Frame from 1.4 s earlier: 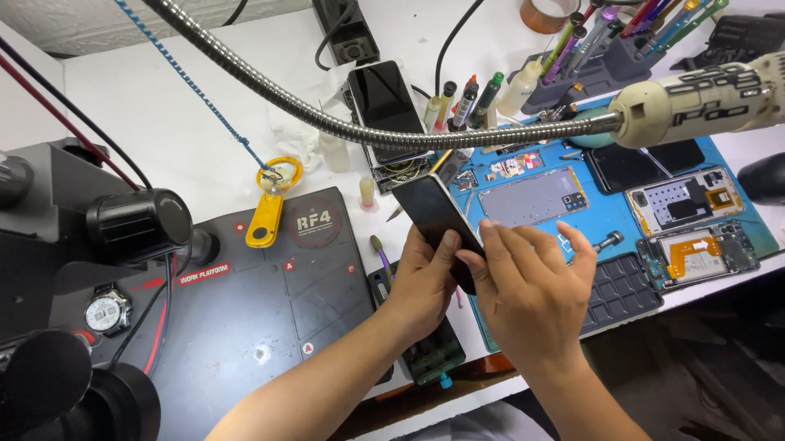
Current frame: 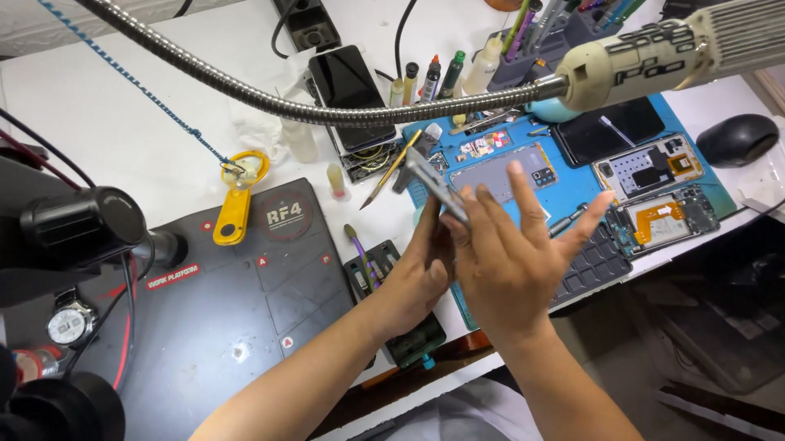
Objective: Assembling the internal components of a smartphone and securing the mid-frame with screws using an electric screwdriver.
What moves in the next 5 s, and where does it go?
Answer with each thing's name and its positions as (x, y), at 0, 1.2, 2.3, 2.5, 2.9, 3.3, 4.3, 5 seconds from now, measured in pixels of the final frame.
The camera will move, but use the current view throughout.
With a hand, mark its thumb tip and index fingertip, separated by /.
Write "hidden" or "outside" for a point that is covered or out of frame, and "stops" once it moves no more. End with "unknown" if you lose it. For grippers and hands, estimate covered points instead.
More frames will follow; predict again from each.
silver smartphone with open back: (442, 196) (441, 242) (441, 233) (441, 232) (434, 233) (415, 224) (425, 232) (531, 264)
left hand: (436, 252)/(426, 201) (468, 270)/(446, 229) (470, 260)/(444, 220) (467, 262)/(442, 221) (461, 256)/(436, 204) (440, 241)/(426, 202) (423, 278)/(459, 191) (468, 286)/(500, 317)
right hand: (446, 219)/(461, 212) (471, 226)/(462, 221) (480, 224)/(471, 207) (478, 223)/(470, 211) (586, 215)/(648, 167) (501, 275)/(478, 273) (478, 261)/(457, 272) (577, 275)/(582, 262)

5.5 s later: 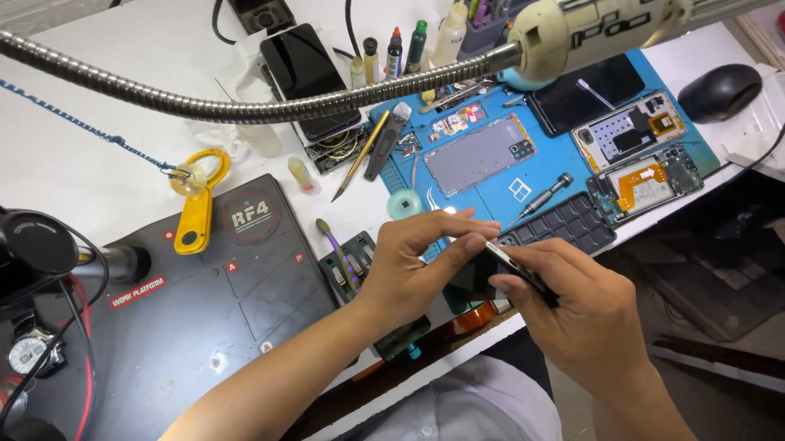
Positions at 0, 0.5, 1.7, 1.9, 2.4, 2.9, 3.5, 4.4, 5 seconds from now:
silver smartphone with open back: (505, 267) (493, 256) (411, 210) (403, 203) (426, 216) (424, 217) (407, 211) (436, 204) (430, 200)
left hand: (483, 242)/(496, 236) (486, 244)/(492, 240) (392, 177)/(386, 138) (391, 179)/(385, 140) (400, 181)/(392, 141) (400, 182)/(393, 141) (398, 186)/(389, 143) (435, 210)/(438, 181) (437, 208)/(416, 161)
right hand: (504, 276)/(509, 255) (517, 279)/(523, 273) (425, 220)/(449, 201) (421, 210)/(441, 219) outside/(764, 20) (705, 56)/(625, 119) (435, 230)/(456, 247) (458, 258)/(474, 248) (439, 223)/(472, 197)

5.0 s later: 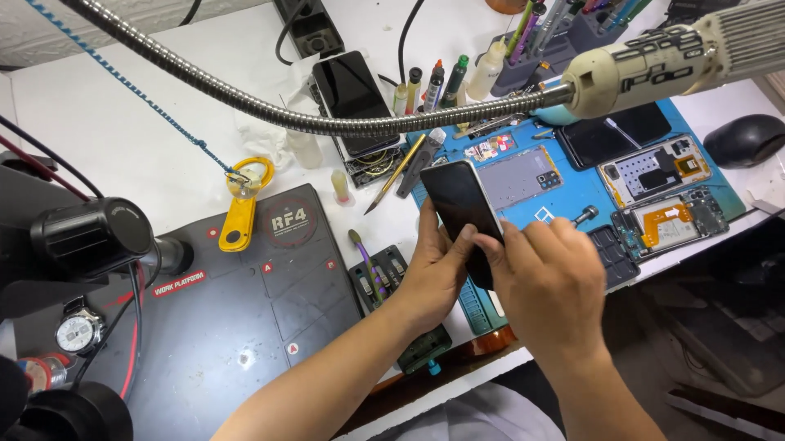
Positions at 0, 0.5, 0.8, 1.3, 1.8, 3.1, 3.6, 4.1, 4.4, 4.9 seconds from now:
silver smartphone with open back: (465, 220) (457, 218) (459, 217) (476, 229) (470, 224) (458, 234) (463, 243) (456, 228) (452, 224) (461, 231)
small white SIM tray: (543, 216) (543, 216) (543, 216) (543, 216) (543, 216) (543, 216) (543, 216) (543, 216) (547, 218) (498, 176)
left hand: (472, 228)/(452, 183) (469, 226)/(447, 181) (470, 236)/(450, 188) (468, 225)/(439, 178) (469, 224)/(432, 168) (432, 210)/(499, 190) (449, 212)/(469, 182) (453, 212)/(454, 178) (448, 210)/(446, 172) (465, 219)/(439, 164)
right hand: (473, 243)/(506, 220) (472, 212)/(495, 210) (464, 207)/(490, 190) (662, 235)/(689, 205) (492, 270)/(504, 251) (496, 282)/(476, 301) (457, 300)/(466, 277) (578, 217)/(582, 213) (548, 228)/(561, 221) (493, 189)/(512, 188)

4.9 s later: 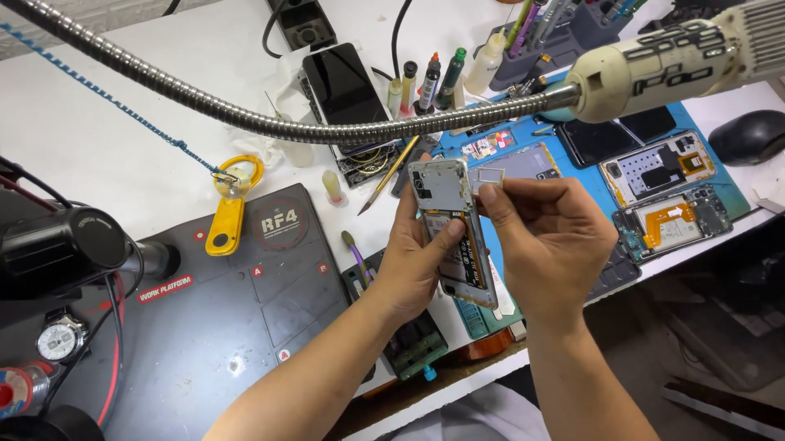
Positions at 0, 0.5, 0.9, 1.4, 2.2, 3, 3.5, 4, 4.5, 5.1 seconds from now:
silver smartphone with open back: (454, 233) (453, 229) (453, 230) (453, 232) (456, 235) (458, 235) (449, 233) (433, 209) (440, 217) (445, 217)
small white SIM tray: (491, 178) (485, 183) (481, 185) (493, 192) (507, 191) (497, 193) hidden hidden hidden hidden
gray precision screwdriver: (568, 228) (568, 228) (568, 228) (568, 228) (568, 228) (568, 228) (568, 228) (573, 220) (582, 209) (608, 192)
left hand: (457, 220)/(431, 162) (462, 224)/(417, 159) (465, 226)/(417, 160) (469, 230)/(417, 161) (465, 226)/(419, 160) (473, 234)/(425, 163) (466, 231)/(423, 160) (434, 203)/(395, 160) (438, 209)/(378, 168) (447, 210)/(414, 160)
right hand: (486, 191)/(507, 189) (487, 193)/(503, 194) (486, 198)/(499, 199) (495, 200)/(519, 181) (510, 197)/(533, 181) (498, 198)/(519, 184) (468, 239)/(488, 188) (567, 216)/(594, 213) (573, 214)/(595, 195) (617, 190)/(650, 163)

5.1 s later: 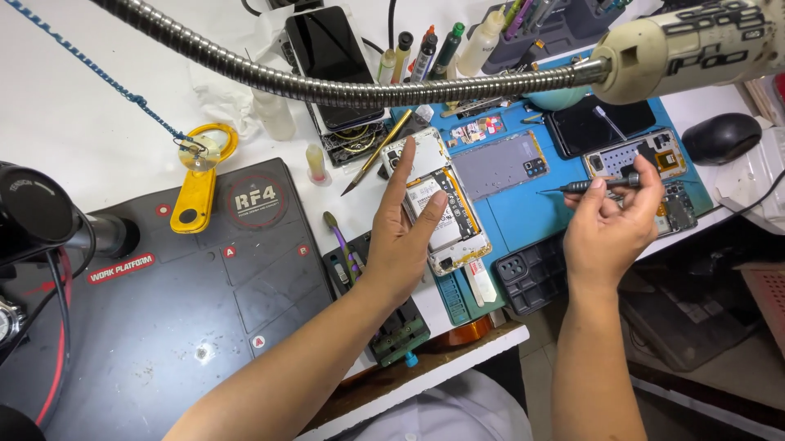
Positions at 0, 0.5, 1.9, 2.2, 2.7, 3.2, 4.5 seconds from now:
silver smartphone with open back: (438, 202) (448, 210) (451, 213) (451, 212) (449, 210) (452, 212) (462, 226)
gray precision screwdriver: (596, 185) (569, 198) (553, 216) (548, 217) (544, 218) (545, 220) (546, 198)
left hand: (441, 195)/(408, 140) (457, 207)/(468, 197) (462, 209)/(473, 221) (460, 209)/(472, 220) (461, 210)/(468, 216) (471, 216)/(473, 201) (467, 223)/(447, 167)
right hand: (605, 183)/(639, 157) (586, 196)/(627, 172) (560, 216)/(610, 198) (551, 219)/(600, 197) (547, 218)/(600, 200) (540, 220)/(598, 197) (529, 207)/(555, 169)

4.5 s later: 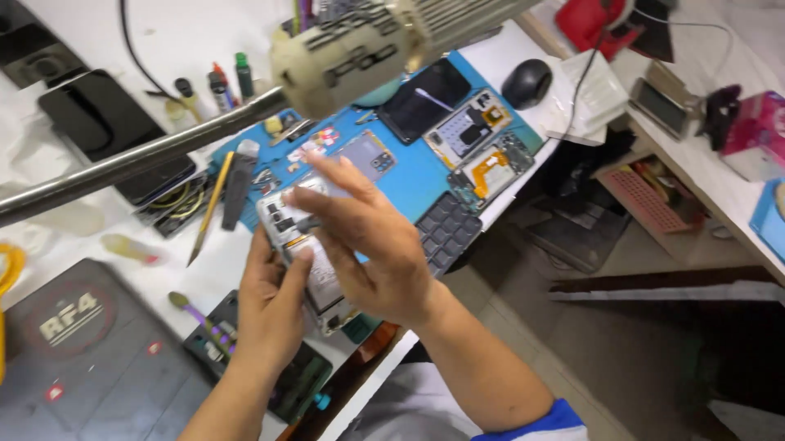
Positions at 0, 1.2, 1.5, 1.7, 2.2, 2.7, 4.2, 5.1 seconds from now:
silver smartphone with open back: (309, 255) (311, 256) (315, 258) (314, 256) (279, 249) (291, 254) (308, 264) (303, 263)
gray precision screwdriver: (314, 224) (301, 225) (297, 225) (304, 221) (400, 163) (380, 191) (371, 224) (353, 224)
left hand: (308, 252)/(274, 202) (298, 247)/(304, 223) (301, 248)/(304, 217) (300, 245)/(307, 222) (259, 243)/(180, 212) (285, 243)/(281, 211) (321, 257)/(333, 251) (318, 259)/(276, 199)
right hand: (320, 232)/(306, 195) (307, 229)/(307, 196) (306, 223)/(300, 192) (309, 223)/(306, 186) (410, 153)/(418, 143) (389, 182)/(401, 166) (362, 218)/(378, 168) (356, 227)/(361, 192)

